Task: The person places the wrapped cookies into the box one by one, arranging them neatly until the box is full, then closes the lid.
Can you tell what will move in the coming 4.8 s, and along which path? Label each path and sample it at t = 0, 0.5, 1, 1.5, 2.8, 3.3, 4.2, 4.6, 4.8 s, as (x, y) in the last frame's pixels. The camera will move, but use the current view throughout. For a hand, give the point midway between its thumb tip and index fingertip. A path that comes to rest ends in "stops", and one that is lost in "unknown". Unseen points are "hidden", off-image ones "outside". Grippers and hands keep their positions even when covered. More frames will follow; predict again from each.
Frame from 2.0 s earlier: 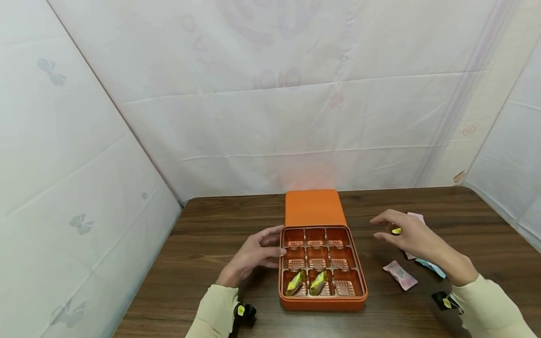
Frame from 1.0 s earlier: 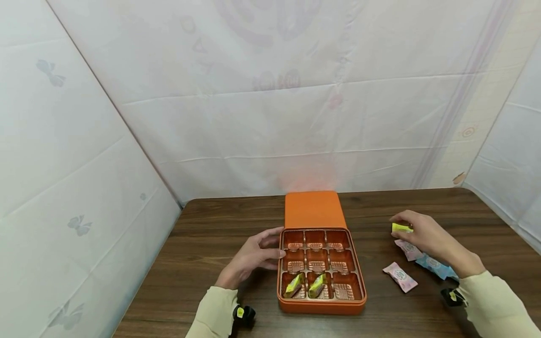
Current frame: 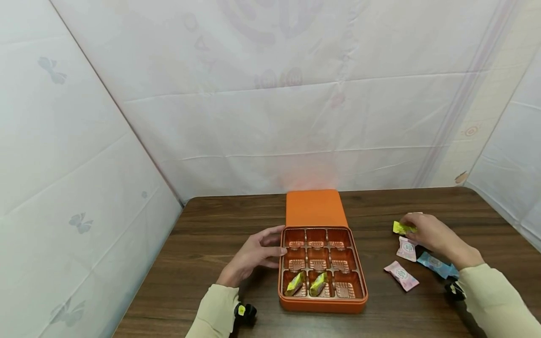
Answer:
yellow wrapped cookie: (404, 228) (403, 228) (403, 225) (401, 224) (377, 221) (372, 222) (365, 230) (361, 235) (359, 239)
right hand: (399, 232) (400, 232) (399, 228) (397, 226) (372, 224) (369, 226) (363, 234) (359, 239) (356, 243)

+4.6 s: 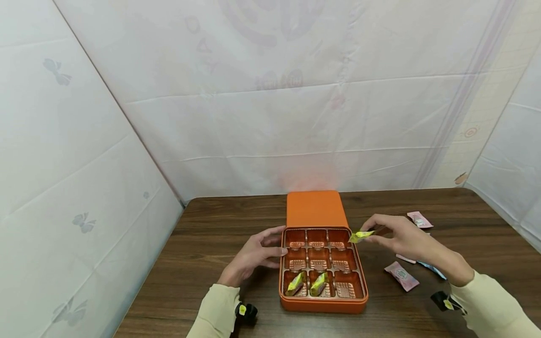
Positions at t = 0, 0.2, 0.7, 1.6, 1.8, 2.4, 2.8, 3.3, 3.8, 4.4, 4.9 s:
yellow wrapped cookie: (361, 236) (359, 240) (355, 248) (349, 272) (348, 275) (349, 279) (347, 281) (348, 282) (349, 285) stops
right hand: (359, 239) (357, 243) (352, 252) (344, 275) (344, 279) (344, 281) (344, 281) (345, 282) (347, 283) (347, 280) (348, 276)

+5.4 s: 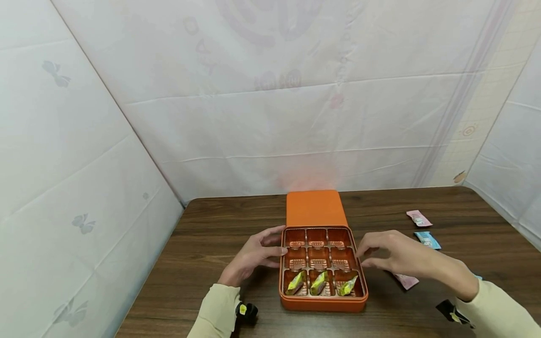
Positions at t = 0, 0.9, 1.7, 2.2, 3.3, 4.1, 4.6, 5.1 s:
right hand: (354, 265) (363, 245) (372, 233) (378, 229) (395, 216) (408, 215) (410, 218) (414, 218)

